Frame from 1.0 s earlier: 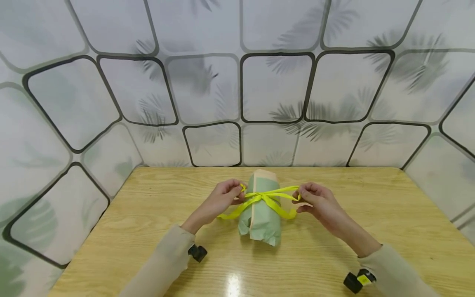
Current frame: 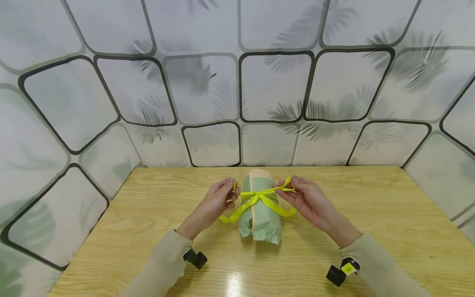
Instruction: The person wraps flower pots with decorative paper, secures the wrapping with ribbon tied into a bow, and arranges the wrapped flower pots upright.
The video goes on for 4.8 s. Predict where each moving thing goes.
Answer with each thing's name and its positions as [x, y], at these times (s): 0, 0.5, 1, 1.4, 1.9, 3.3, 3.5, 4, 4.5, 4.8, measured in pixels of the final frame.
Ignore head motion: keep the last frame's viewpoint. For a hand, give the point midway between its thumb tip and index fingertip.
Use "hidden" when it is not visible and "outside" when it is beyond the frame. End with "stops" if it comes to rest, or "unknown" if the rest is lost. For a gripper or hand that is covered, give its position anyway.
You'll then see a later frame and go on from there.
left hand: [234, 183] [243, 197] [240, 206] [240, 206] [242, 206] [228, 201] [241, 202] [247, 207] stops
right hand: [289, 178] [286, 183] [288, 187] [290, 188] [273, 190] [291, 196] [283, 197] [273, 204] stops

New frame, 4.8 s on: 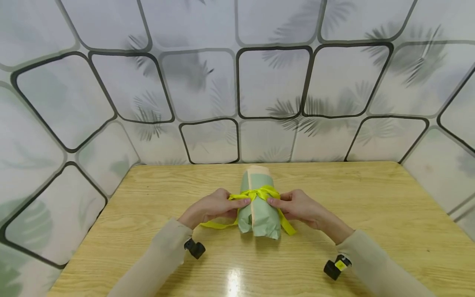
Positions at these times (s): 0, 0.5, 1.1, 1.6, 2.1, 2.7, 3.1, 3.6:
flower pot wrapped in green paper: [259, 203] [258, 201] [259, 189] [258, 184] [257, 182] [258, 185] [256, 189] [255, 190]
yellow ribbon: [258, 193] [258, 194] [259, 197] [258, 197] [256, 199] [257, 204] [255, 208] [255, 210]
left hand: [246, 204] [247, 200] [248, 189] [246, 187] [245, 187] [245, 190] [243, 194] [242, 198]
right hand: [269, 200] [269, 198] [270, 192] [272, 189] [271, 187] [272, 191] [270, 196] [267, 197]

